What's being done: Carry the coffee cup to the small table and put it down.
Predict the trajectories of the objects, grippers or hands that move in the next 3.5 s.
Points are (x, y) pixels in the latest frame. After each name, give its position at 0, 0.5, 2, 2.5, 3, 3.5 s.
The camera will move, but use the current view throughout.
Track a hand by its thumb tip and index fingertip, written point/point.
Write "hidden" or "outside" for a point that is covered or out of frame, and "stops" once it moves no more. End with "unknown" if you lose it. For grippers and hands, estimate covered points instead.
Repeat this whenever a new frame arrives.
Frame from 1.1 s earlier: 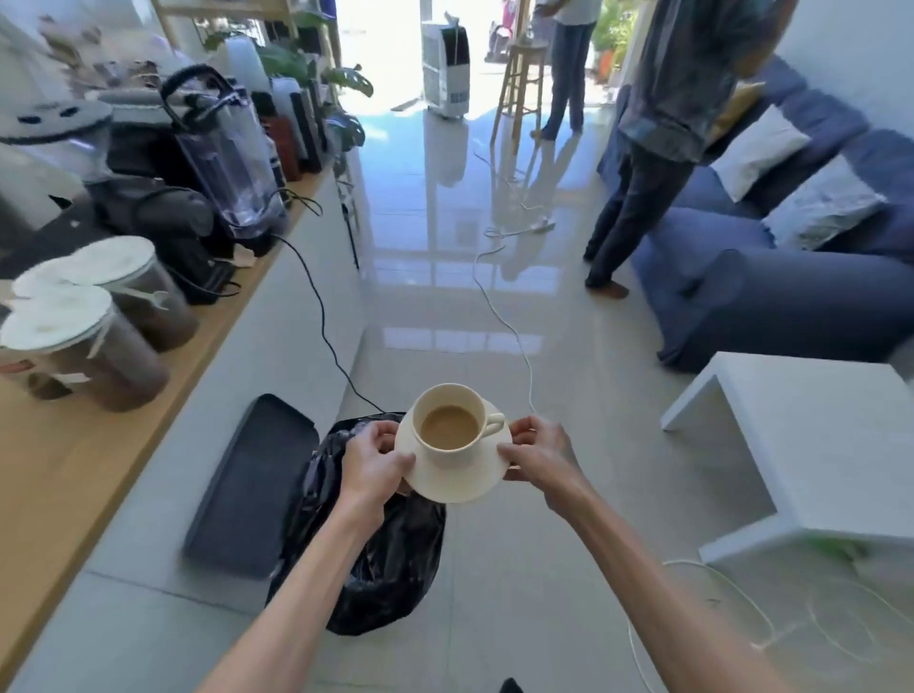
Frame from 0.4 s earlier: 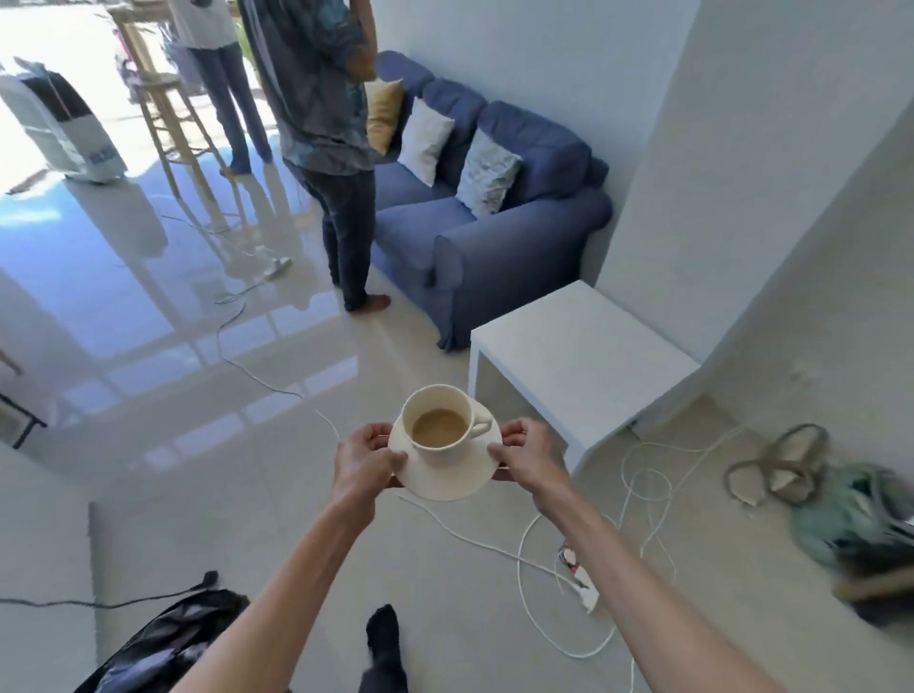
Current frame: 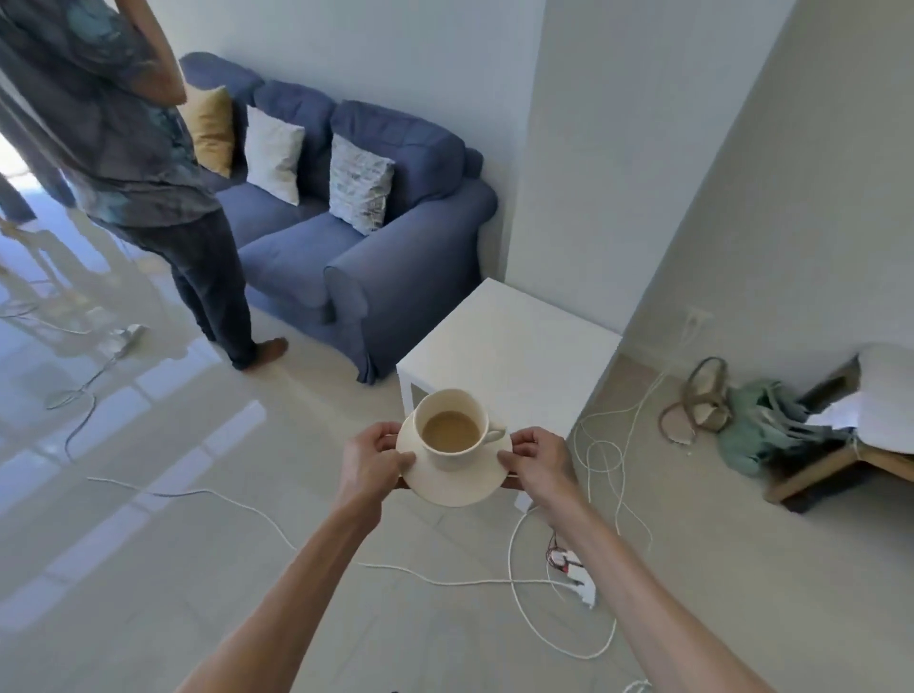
cream coffee cup with saucer: (453, 444) (485, 356) (533, 288) (534, 317) (533, 325) (533, 328)
left hand: (407, 463)/(412, 437) (446, 363)/(451, 342) (511, 283)/(519, 275) (515, 314)/(520, 307) (513, 320)/(520, 315) (514, 321)/(520, 319)
right hand: (501, 456)/(506, 448) (522, 375)/(526, 370) (552, 300)/(555, 298) (551, 326)/(552, 324) (548, 335)/(551, 332) (547, 338)/(552, 336)

